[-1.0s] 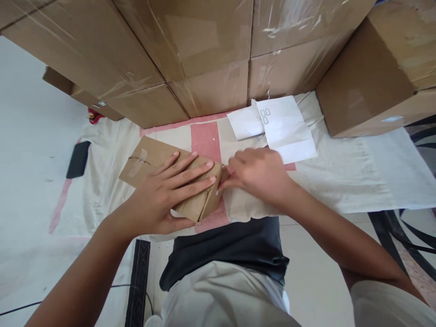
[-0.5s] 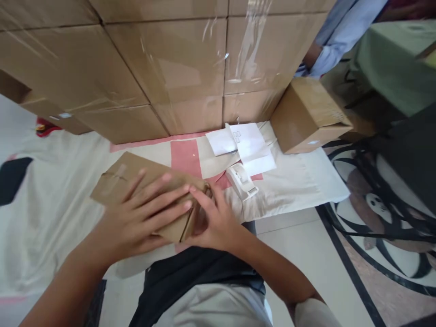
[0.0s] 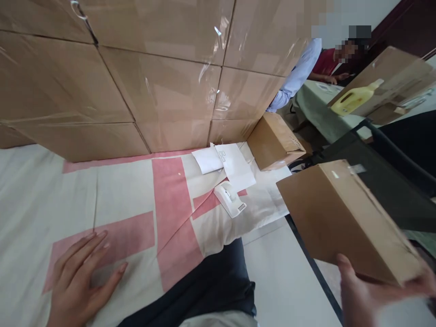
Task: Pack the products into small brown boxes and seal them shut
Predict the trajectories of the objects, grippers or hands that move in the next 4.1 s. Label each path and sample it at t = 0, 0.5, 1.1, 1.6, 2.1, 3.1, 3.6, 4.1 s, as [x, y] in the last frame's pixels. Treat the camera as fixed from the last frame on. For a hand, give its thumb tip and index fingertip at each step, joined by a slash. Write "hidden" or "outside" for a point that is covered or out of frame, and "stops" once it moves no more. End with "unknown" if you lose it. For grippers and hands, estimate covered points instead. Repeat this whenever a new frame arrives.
small brown box with closed flaps: [344, 220] [278, 147] [273, 137] stops
small open brown box: [11, 137] [11, 137] [11, 137] outside outside [148, 211] outside [122, 278]
red snack packet: outside outside outside outside outside outside [88, 256] hidden
left hand: [118, 268]/[107, 244] [114, 261]/[116, 241] [23, 265]/[38, 249] outside outside outside [49, 320]/outside unknown
right hand: [330, 248]/[407, 251] [272, 167]/[305, 158] [237, 157]/[247, 126] outside outside [168, 258]/[169, 243] [208, 277]/[216, 251] [227, 242]/[215, 205]

